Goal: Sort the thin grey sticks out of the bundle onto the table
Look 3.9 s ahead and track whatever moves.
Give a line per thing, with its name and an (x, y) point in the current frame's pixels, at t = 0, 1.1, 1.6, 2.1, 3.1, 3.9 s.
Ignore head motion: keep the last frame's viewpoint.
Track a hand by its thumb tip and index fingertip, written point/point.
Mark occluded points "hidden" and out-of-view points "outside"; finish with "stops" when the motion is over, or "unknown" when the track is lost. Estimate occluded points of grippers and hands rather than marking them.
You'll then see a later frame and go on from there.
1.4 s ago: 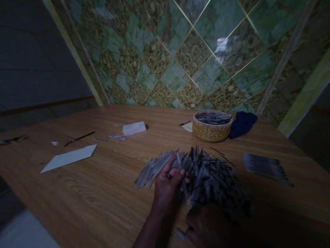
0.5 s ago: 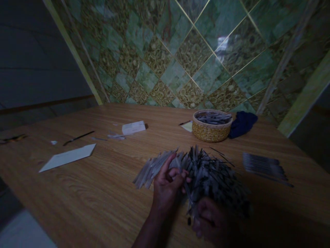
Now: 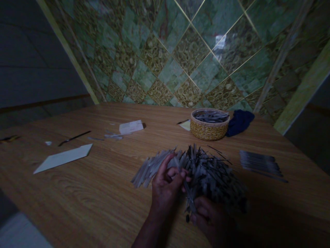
thin grey stick: (189, 194) (190, 203) hidden hidden hidden hidden
left hand: (186, 171)/(173, 154) (194, 178)/(190, 180) (200, 209)/(201, 216) (195, 223)/(199, 221) (194, 209)/(195, 217) (195, 211)/(198, 222)
right hand: (194, 218)/(193, 216) (192, 227)/(193, 229) (193, 223)/(191, 225) (190, 232)/(186, 238) (192, 223)/(190, 231) (196, 230)/(192, 228)

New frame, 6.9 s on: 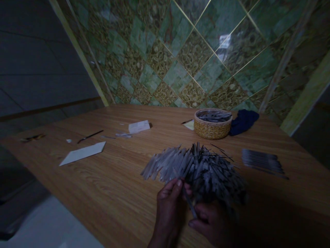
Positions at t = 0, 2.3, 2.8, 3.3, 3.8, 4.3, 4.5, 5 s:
thin grey stick: (189, 200) hidden hidden hidden (200, 208) (202, 203) stops
left hand: (182, 181)/(183, 181) (209, 216)/(213, 215) unknown

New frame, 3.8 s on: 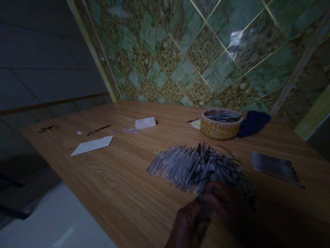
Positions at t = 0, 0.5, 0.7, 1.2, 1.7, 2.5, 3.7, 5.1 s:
thin grey stick: (206, 209) (208, 204) (211, 202) (210, 203) (206, 209) (204, 206) (207, 200) (207, 195)
left hand: (212, 223)/(214, 220) (207, 220)/(213, 215) (207, 219)/(214, 215) (210, 220)/(214, 218) (205, 220)/(212, 217) (202, 221)/(210, 217) (202, 215)/(207, 215) (196, 204)/(197, 210)
right hand: (208, 194)/(206, 199) (212, 182)/(212, 186) (214, 178)/(215, 184) (211, 186)/(212, 192) (205, 205)/(206, 211) (204, 202)/(204, 208) (215, 175)/(216, 182) (219, 179)/(217, 180)

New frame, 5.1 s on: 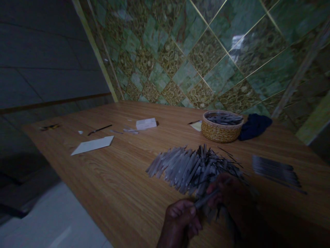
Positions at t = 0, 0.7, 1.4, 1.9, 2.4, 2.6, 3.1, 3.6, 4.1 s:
thin grey stick: (207, 198) (207, 199) (211, 213) (207, 218) (212, 217) (205, 216) (175, 200) (170, 176) (182, 192)
left hand: (195, 207)/(197, 213) (195, 207)/(197, 216) (216, 228)/(214, 214) unknown
right hand: (219, 183)/(217, 184) (216, 184)/(216, 185) (214, 200)/(213, 207) (207, 220)/(207, 225) (210, 213)/(210, 219) (207, 205)/(207, 212) (207, 200)/(202, 195) unknown

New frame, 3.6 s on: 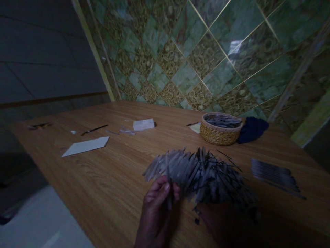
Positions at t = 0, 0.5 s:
thin grey stick: (169, 181) (181, 199)
left hand: (171, 186)/(168, 181) (183, 194)/(182, 193)

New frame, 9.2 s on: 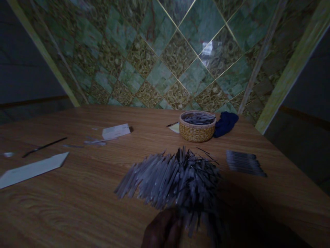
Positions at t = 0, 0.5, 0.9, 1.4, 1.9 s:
thin grey stick: hidden hidden hidden (190, 206) (180, 219)

